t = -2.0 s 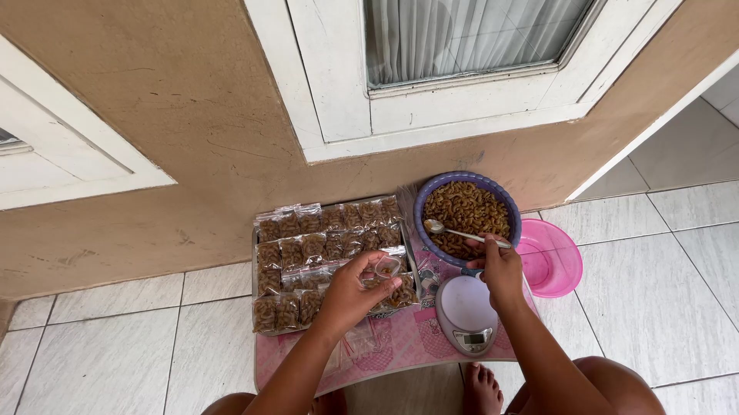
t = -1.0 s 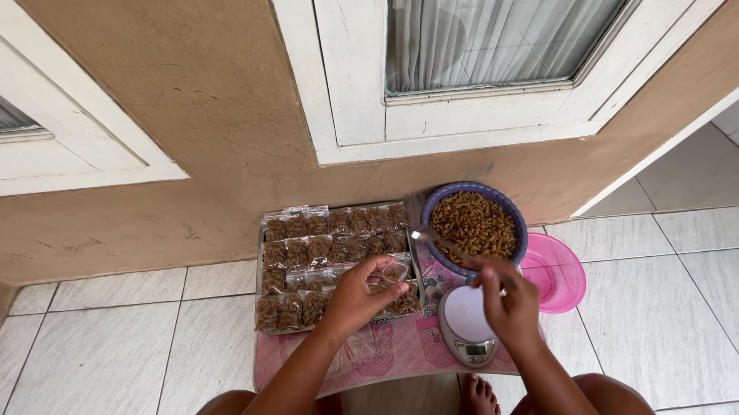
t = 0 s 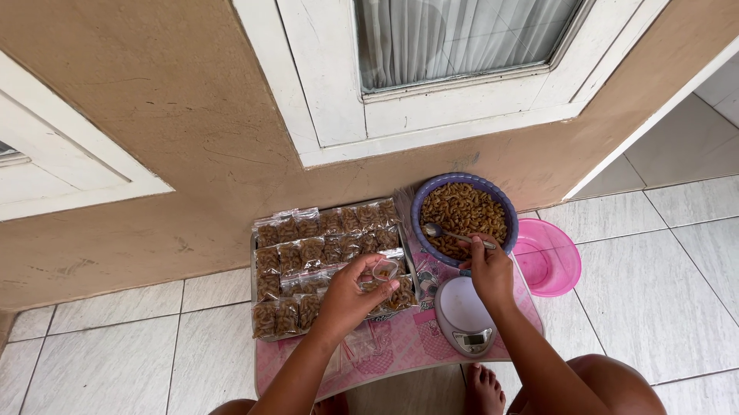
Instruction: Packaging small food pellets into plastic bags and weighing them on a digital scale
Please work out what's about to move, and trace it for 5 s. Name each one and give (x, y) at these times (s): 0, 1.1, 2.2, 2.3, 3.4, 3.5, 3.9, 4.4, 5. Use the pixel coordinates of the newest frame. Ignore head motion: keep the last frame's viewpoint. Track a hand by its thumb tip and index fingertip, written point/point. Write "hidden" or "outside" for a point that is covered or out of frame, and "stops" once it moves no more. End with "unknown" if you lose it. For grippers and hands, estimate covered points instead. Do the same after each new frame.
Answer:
long metal spoon: (460, 237) (441, 254) (462, 231) (463, 231) (425, 262) (438, 246) (465, 232) (460, 233) (467, 229)
right hand: (478, 241)/(466, 239) (472, 258)/(457, 261) (483, 235)/(472, 232) (486, 235)/(474, 232) (448, 279)/(444, 269) (470, 256)/(455, 251) (482, 235)/(472, 234) (481, 236)/(471, 233) (497, 231)/(483, 228)

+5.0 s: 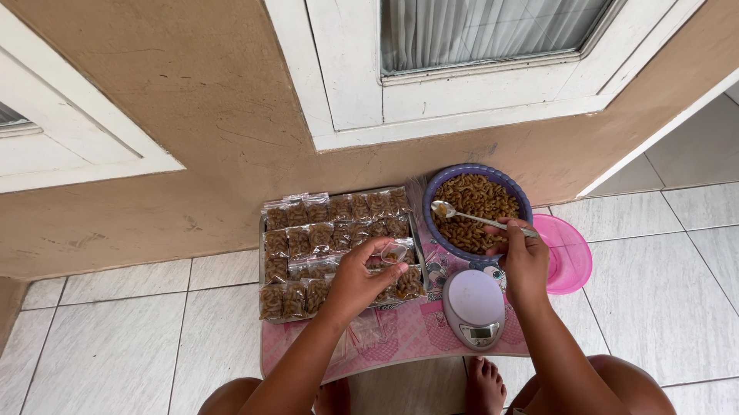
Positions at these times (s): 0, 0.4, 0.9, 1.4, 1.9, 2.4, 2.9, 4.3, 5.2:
long metal spoon: (483, 220) (450, 244) (483, 215) (470, 227) (476, 224) (483, 219) (441, 252) (483, 221) (448, 242)
right hand: (515, 224)/(500, 220) (484, 246)/(467, 243) (510, 226)/(498, 217) (487, 231)/(475, 228) (504, 229)/(491, 226) (514, 224)/(500, 221) (467, 259)/(454, 253) (509, 225)/(496, 222) (481, 254)/(467, 246)

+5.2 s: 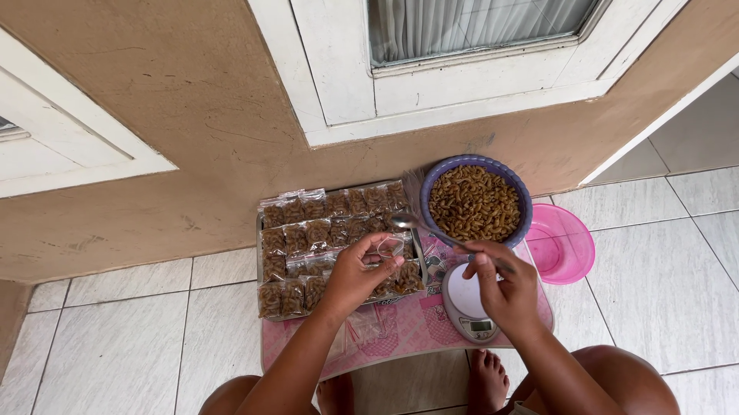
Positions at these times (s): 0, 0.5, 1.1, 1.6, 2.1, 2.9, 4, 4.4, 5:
long metal spoon: (445, 239) (481, 213) (470, 222) (481, 216) (438, 247) (518, 207) (524, 212) stops
small clear zip bag: (383, 250) (376, 248) (376, 250) (379, 251) (382, 252) (371, 251) (447, 289) (464, 277) (468, 276)
left hand: (401, 264)/(392, 240) (395, 257)/(385, 233) (395, 261)/(385, 235) (397, 263)/(386, 238) (398, 264)/(389, 240) (384, 258)/(379, 230) (436, 281)/(439, 242) (456, 277)/(460, 272) (458, 264)/(458, 260)
right hand: (479, 250)/(464, 242) (506, 219)/(492, 215) (490, 225)/(478, 222) (510, 219)/(496, 215) (466, 257)/(453, 250) (529, 222)/(526, 210) (460, 289)/(454, 266) (482, 275)/(481, 273) (483, 265)/(480, 260)

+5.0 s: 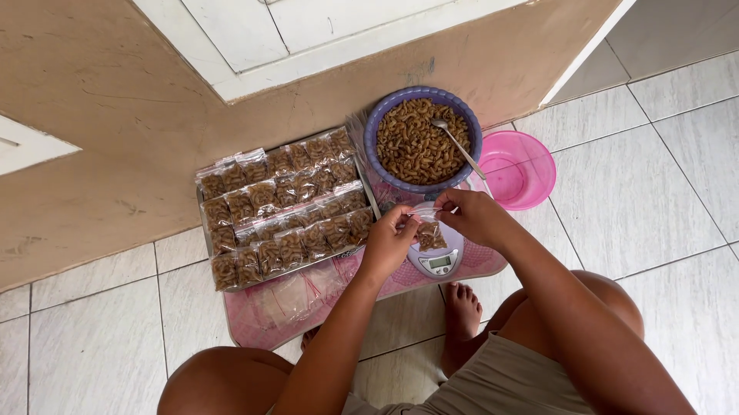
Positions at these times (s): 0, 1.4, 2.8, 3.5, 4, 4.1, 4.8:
small clear zip bag: (428, 231) (427, 228) (427, 228) (428, 230) (421, 219) (412, 220) (352, 254)
left hand: (416, 220)/(417, 215) (402, 222)/(394, 205) (410, 217)/(402, 199) (413, 216)/(406, 198) (414, 225)/(422, 209) (403, 225)/(412, 209) (362, 279)/(359, 257)
right hand: (442, 217)/(440, 211) (450, 211)/(446, 200) (450, 210)/(447, 199) (450, 210)/(447, 200) (436, 224)/(429, 201) (427, 226)/(420, 207) (372, 249)/(366, 246)

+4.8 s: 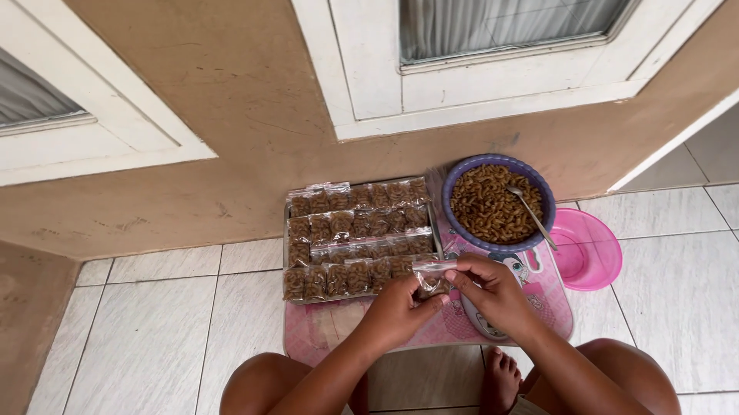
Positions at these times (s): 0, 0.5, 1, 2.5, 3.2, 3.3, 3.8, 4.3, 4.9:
left hand: (443, 302)/(439, 283) (430, 292)/(433, 272) (426, 282)/(431, 273) (430, 284)/(435, 278) (431, 286)/(433, 280) (424, 279)/(432, 270) (438, 293)/(442, 280) (449, 305)/(447, 285) (448, 308)/(439, 293)
right hand: (452, 278)/(444, 275) (448, 281)/(442, 273) (445, 285)/(440, 272) (443, 286)/(439, 283) (440, 284)/(436, 284) (450, 276)/(440, 272) (449, 274)/(440, 257) (453, 264)/(444, 255) (449, 275)/(436, 261)

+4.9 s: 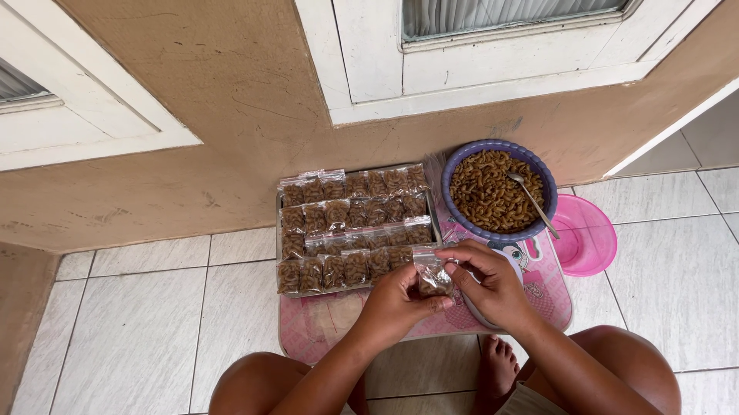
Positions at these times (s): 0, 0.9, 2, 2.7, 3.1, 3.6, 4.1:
small clear zip bag: (432, 272) (428, 270) (432, 272) (430, 272) (426, 269) (420, 261) (377, 206)
left hand: (449, 305)/(439, 289) (437, 291)/(421, 246) (432, 284)/(429, 270) (428, 276)/(424, 271) (425, 269)/(419, 268) (414, 262)/(413, 262) (352, 205)/(356, 196)
right hand: (449, 270)/(436, 256) (439, 281)/(432, 256) (442, 283)/(433, 264) (438, 289)/(438, 279) (443, 283)/(440, 248) (437, 271)/(431, 241) (394, 212)/(393, 186)

